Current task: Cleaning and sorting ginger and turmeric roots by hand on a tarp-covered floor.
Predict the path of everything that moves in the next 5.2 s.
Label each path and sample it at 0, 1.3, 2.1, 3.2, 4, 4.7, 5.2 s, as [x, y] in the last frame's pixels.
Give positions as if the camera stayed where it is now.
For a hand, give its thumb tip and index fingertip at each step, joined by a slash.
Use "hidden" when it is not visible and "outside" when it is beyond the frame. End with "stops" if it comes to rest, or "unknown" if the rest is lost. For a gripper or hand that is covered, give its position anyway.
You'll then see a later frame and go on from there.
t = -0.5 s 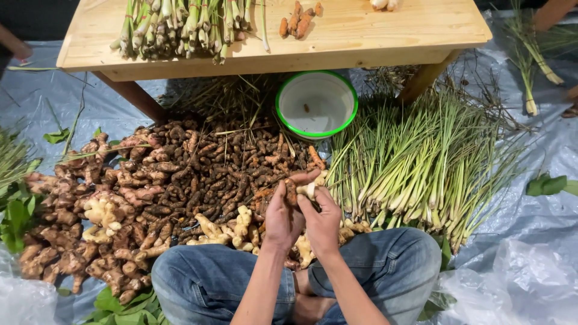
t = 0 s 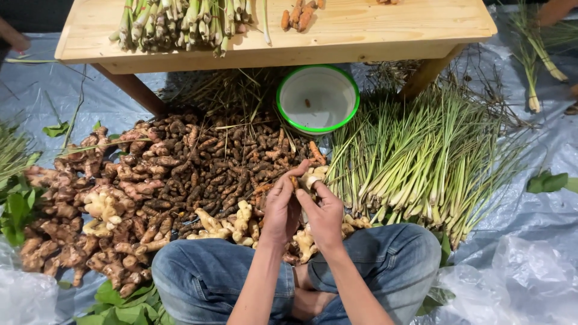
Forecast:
stained wiping cloth: [311, 181] [307, 183] [309, 181] [307, 189] [297, 197] [306, 197] [304, 203]
left hand: [287, 178]/[303, 170] [282, 177]/[300, 165] [287, 176]/[295, 164] [294, 178]/[299, 170] [277, 171]/[284, 163] [296, 184]/[298, 169] [300, 186]/[297, 177]
right hand: [302, 191]/[299, 191] [300, 191]/[299, 194] [305, 190]/[304, 195] [316, 185]/[310, 182] [314, 188]/[312, 188] [299, 190]/[305, 185] [304, 187]/[305, 189]

